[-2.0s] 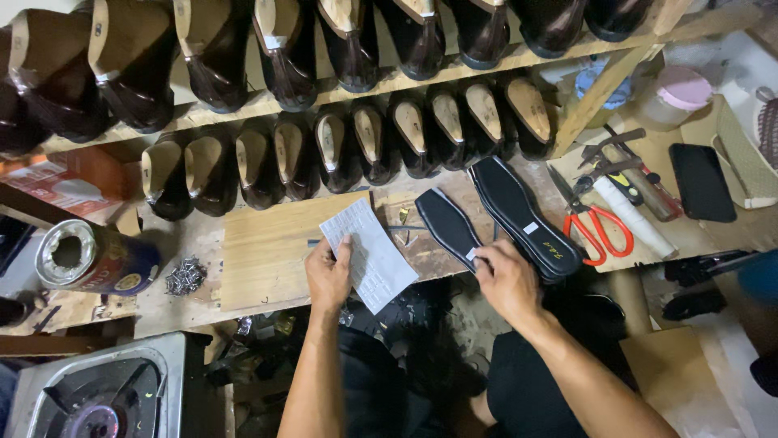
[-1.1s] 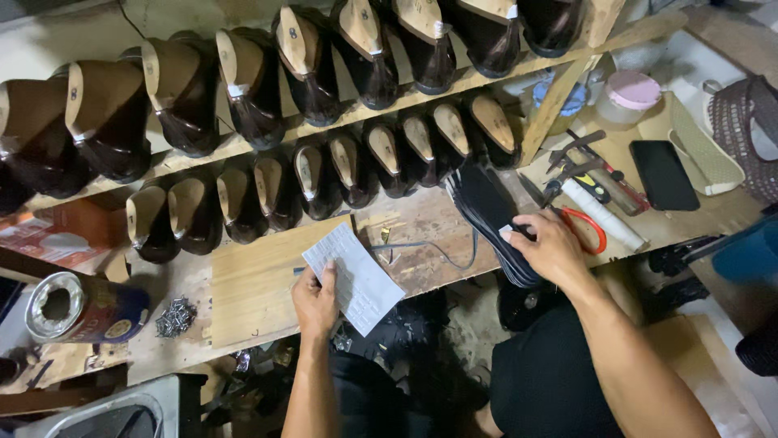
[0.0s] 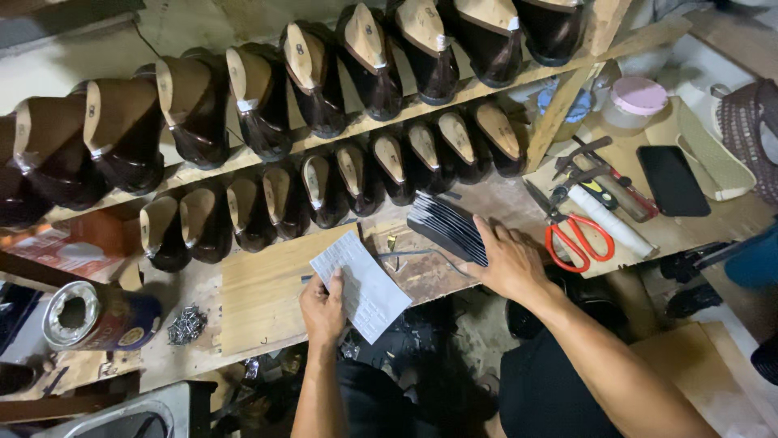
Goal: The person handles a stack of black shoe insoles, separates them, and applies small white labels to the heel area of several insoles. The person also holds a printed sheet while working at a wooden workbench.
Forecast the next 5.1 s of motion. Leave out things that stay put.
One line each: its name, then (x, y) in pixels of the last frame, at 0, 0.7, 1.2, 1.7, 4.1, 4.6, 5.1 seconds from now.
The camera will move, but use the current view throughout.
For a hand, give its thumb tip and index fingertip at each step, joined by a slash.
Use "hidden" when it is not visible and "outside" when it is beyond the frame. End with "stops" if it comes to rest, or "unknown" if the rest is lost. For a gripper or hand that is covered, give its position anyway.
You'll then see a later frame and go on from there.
stack of labeled black insoles: (452, 231) (443, 232) (453, 236) (455, 240) outside stops
right hand: (464, 267)/(478, 210) (477, 266)/(485, 224) (480, 267)/(488, 220) (484, 272)/(495, 226) outside outside outside

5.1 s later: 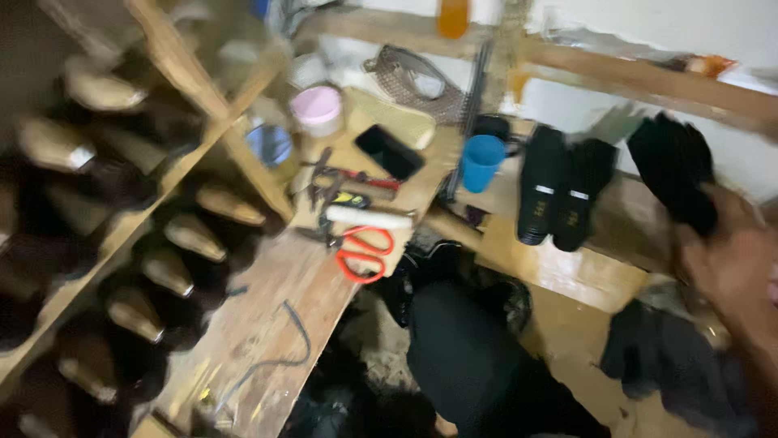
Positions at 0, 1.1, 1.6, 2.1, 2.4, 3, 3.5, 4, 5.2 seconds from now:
stack of black insoles with tan backs: (676, 170) (255, 344) (265, 344) (251, 343) (268, 348) (250, 347) (249, 349) (249, 348) (266, 350)
left hand: (199, 407)/(200, 406) outside/(164, 434) stops
right hand: (681, 230)/(705, 196) (284, 351)/(273, 323) (303, 309)/(298, 291) (286, 359)/(277, 334) (302, 314)/(295, 294) (292, 357)/(281, 336) (293, 346)/(286, 324) (297, 355)/(283, 335) (296, 304)/(290, 282)

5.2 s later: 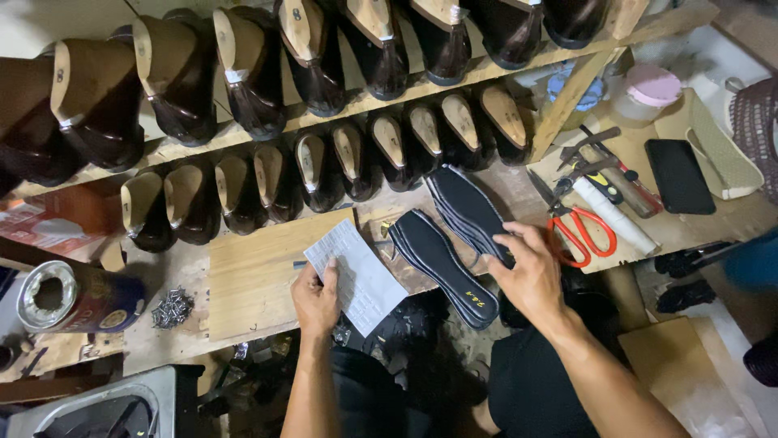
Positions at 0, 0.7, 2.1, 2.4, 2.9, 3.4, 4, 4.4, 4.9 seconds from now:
stack of black insoles with tan backs: (440, 265) (440, 265) (448, 232) (472, 218) (482, 230) (461, 210) (498, 214) (447, 232) (445, 235)
right hand: (485, 257)/(496, 237) (477, 266)/(482, 244) (463, 281)/(472, 252) (486, 260)/(501, 232) (492, 251)/(508, 220) (481, 258)/(494, 202) (467, 245)/(482, 238) (477, 260)/(487, 216) (454, 260)/(474, 245)

